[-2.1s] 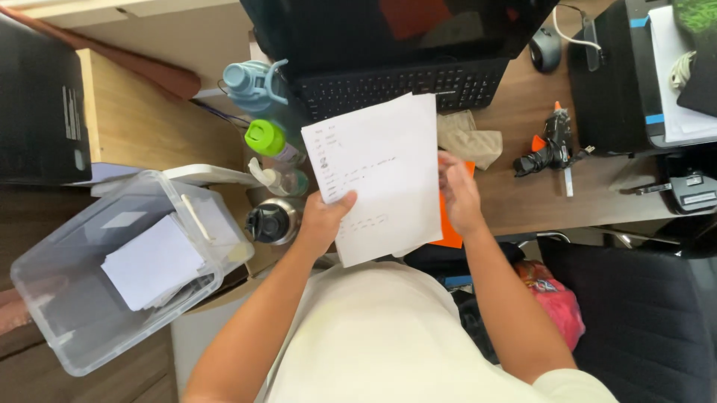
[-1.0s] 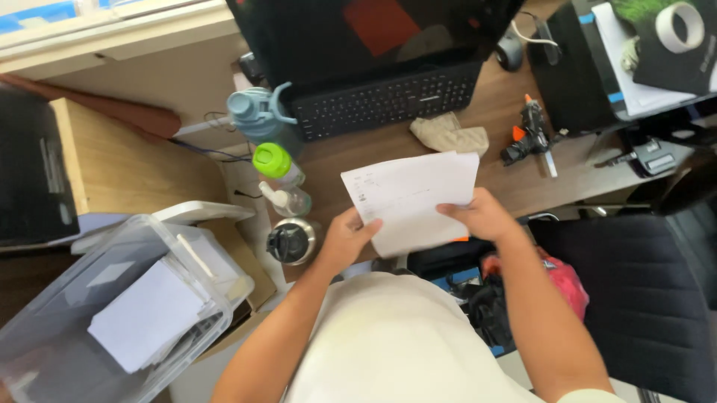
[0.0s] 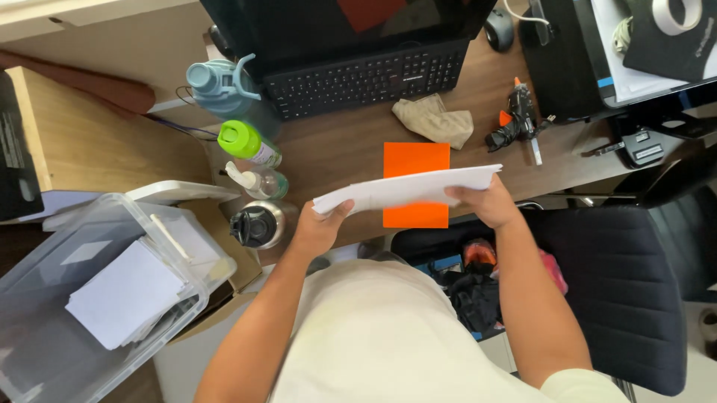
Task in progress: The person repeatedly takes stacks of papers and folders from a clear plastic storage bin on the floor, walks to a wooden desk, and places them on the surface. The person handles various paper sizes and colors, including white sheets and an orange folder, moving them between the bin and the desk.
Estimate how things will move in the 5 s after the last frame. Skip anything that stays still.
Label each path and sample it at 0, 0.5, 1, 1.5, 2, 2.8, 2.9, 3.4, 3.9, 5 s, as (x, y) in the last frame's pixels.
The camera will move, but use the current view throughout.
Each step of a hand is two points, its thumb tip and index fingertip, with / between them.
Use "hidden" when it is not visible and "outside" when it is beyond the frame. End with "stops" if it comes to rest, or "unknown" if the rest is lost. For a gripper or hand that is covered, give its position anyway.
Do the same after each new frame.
stack of white papers with handwriting: (406, 188) (392, 188) (376, 166) (368, 156) (382, 151) outside outside outside outside outside
orange folder: (416, 179) (416, 179) (423, 200) (457, 199) (419, 190) outside outside outside outside outside
left hand: (352, 206)/(354, 204) (345, 208)/(345, 201) (342, 195)/(342, 194) (339, 190)/(340, 187) (359, 210)/(362, 199) outside outside outside outside outside
right hand: (450, 192)/(449, 176) (430, 192)/(429, 183) (433, 214)/(451, 231) (480, 228)/(469, 218) (408, 238)/(400, 240) outside outside outside outside outside

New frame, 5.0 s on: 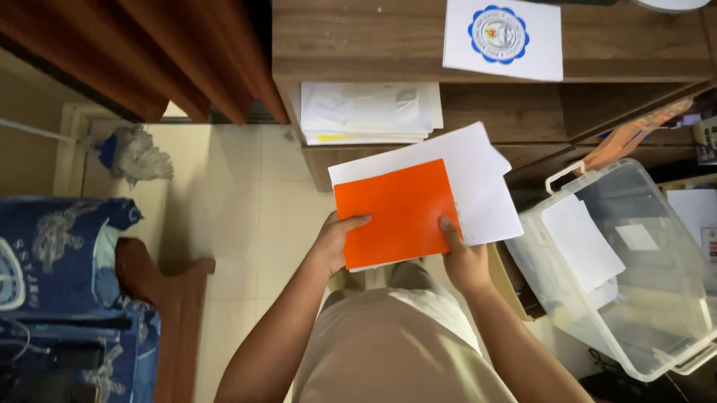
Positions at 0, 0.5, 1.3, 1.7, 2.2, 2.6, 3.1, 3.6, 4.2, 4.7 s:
stack of white papers with handwriting: (431, 193) (408, 156) (411, 127) (409, 125) (402, 101) stops
orange folder: (397, 215) (387, 168) (354, 126) (348, 124) (342, 99) stops
left hand: (367, 216)/(376, 207) (368, 159)/(369, 153) (329, 124)/(330, 126) (322, 122)/(324, 132) (338, 158)/(341, 163) (391, 223)/(391, 228) (497, 273)/(497, 276) (570, 288)/(564, 291) (578, 231)/(564, 215) (585, 222)/(566, 198)
right hand: (445, 220)/(442, 213) (424, 171)/(424, 155) (389, 125)/(384, 127) (377, 120)/(372, 126) (380, 149)/(370, 159) (431, 232)/(421, 236) (515, 318)/(507, 313) (604, 357)/(596, 352) (631, 284)/(632, 282) (582, 262)/(593, 257)

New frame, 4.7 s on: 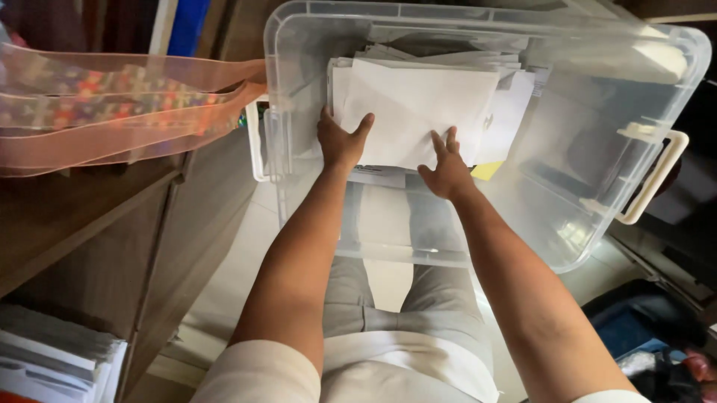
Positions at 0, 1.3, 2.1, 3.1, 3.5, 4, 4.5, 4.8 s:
stack of blank white papers: (417, 114) (443, 110) (443, 133) (404, 317) outside outside outside outside
left hand: (373, 119)/(326, 106) (413, 152)/(403, 122) (363, 128)/(337, 106) (416, 351)/(392, 311) outside outside outside outside
right hand: (421, 169)/(436, 130) (430, 151)/(440, 128) (414, 161)/(411, 164) outside outside outside outside outside

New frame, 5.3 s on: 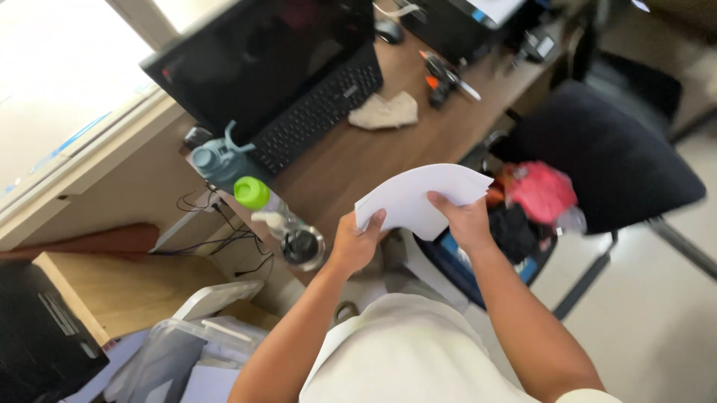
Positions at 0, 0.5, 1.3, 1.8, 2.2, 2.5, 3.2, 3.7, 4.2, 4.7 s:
stack of blank white papers: (420, 196) (386, 149) (396, 152) (390, 153) (382, 144) (386, 142) (367, 396) outside outside outside
left hand: (382, 212)/(387, 205) (367, 170)/(364, 166) (372, 172)/(370, 169) (373, 177)/(369, 173) (374, 174)/(371, 176) (385, 184)/(379, 187) outside outside outside outside
right hand: (429, 196)/(433, 179) (398, 149)/(396, 139) (398, 153)/(394, 144) (397, 157)/(394, 147) (407, 143)/(398, 140) (410, 135)/(398, 129) (408, 397)/(379, 383) outside outside outside

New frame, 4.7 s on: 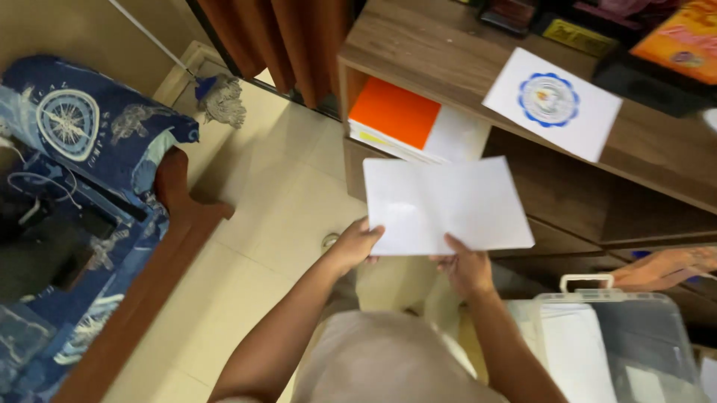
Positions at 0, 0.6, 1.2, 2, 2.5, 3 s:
stack of blank white papers: (445, 207) (433, 133) (412, 135) (414, 130) stops
left hand: (384, 230)/(390, 231) (381, 128)/(384, 143) (369, 119)/(369, 130) (367, 144)/(365, 152) (435, 272)/(437, 276) (538, 339)/(533, 339)
right hand: (447, 240)/(450, 229) (429, 135)/(430, 137) (419, 150)/(415, 149) (404, 191)/(396, 199) (450, 290)/(443, 280) (546, 401)/(534, 390)

